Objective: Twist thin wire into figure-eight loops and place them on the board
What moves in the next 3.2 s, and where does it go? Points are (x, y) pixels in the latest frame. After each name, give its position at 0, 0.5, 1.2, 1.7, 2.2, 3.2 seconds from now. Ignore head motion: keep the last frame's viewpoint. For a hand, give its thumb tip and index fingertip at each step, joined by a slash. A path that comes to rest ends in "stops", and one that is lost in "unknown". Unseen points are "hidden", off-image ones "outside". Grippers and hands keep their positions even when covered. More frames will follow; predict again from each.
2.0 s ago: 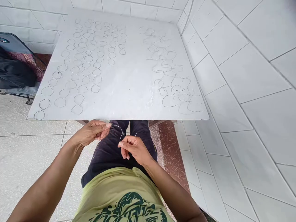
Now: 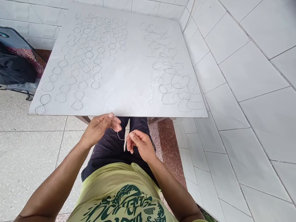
thin silver wire: (118, 135) (122, 127) (130, 151) (125, 134) (123, 127) (126, 87)
left hand: (114, 114)/(121, 123) (112, 116)/(118, 115) (122, 131)/(125, 138) (124, 139)/(127, 145) (122, 134)/(123, 143) (124, 85)/(130, 95)
right hand: (131, 134)/(128, 140) (133, 129)/(130, 136) (131, 129)/(128, 135) (129, 130)/(127, 139) (130, 131)/(126, 137) (134, 99)/(130, 103)

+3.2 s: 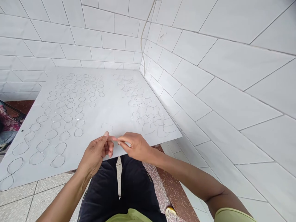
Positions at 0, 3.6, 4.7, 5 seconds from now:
thin silver wire: hidden (101, 95) (114, 144) (117, 146)
left hand: (109, 133)/(116, 139) (110, 150)/(113, 144) (105, 165)/(108, 164) (109, 166)/(112, 167)
right hand: (120, 142)/(118, 146) (108, 97)/(107, 99) (121, 159)/(117, 155) (126, 158)/(120, 159)

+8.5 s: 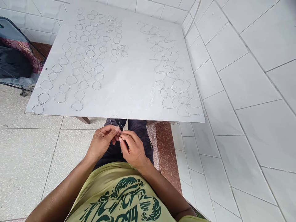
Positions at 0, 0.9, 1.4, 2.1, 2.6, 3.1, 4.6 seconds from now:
left hand: (120, 128)/(122, 133) (122, 136)/(124, 143) (115, 132)/(116, 137) (115, 130)/(117, 136) (106, 124)/(111, 126) (109, 126)/(108, 132) (109, 127)/(117, 121)
right hand: (122, 140)/(117, 138) (128, 127)/(125, 135) (127, 129)/(122, 135) (127, 131)/(122, 135) (127, 133)/(123, 138) (127, 136)/(123, 141) (131, 136)/(128, 143)

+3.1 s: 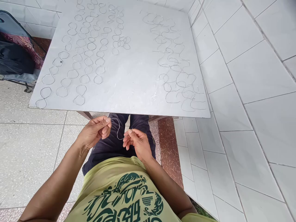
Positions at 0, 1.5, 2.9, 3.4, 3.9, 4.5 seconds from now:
thin silver wire: (119, 128) (122, 127) (117, 132) (120, 126) (130, 115) (152, 59)
left hand: (111, 120)/(110, 126) (111, 121)/(119, 116) (118, 116)/(118, 130) (111, 110)/(122, 119) (111, 113)/(121, 119) (117, 124)/(118, 128)
right hand: (129, 130)/(125, 136) (133, 130)/(130, 137) (130, 132)/(127, 139) (133, 132)/(128, 137) (143, 123)/(137, 129) (157, 52)/(152, 62)

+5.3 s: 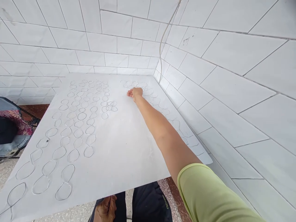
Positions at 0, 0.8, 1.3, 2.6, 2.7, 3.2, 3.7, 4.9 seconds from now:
thin silver wire: hidden hidden hidden (116, 149) (117, 154) (119, 179) (122, 196) (122, 214)
left hand: (113, 197)/(116, 200) (115, 196)/(118, 203) (116, 197)/(118, 204) (118, 202)/(119, 210) (119, 205)/(119, 212) (122, 203)/(129, 201) (127, 209)/(131, 212) outside/(120, 218)
right hand: (133, 89)/(131, 89) (123, 102)/(124, 102) unknown

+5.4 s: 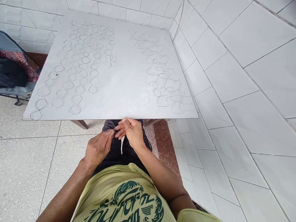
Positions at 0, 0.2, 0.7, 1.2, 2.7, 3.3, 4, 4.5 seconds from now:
thin silver wire: (114, 130) (113, 131) (113, 128) (110, 127) (113, 128) (111, 137) (114, 132) (115, 132)
left hand: (111, 136)/(114, 132) (111, 137)/(114, 133) (112, 129)/(113, 135) (100, 124)/(106, 125) (98, 118)/(107, 123) (108, 121)/(113, 130) (101, 118)/(110, 127) (107, 121)/(102, 134)
right hand: (122, 116)/(119, 124) (122, 117)/(118, 123) (118, 126)/(116, 130) (118, 130)/(117, 134) (114, 135)/(115, 140) (112, 142)/(113, 146) (116, 140)/(118, 144) (117, 141)/(118, 145)

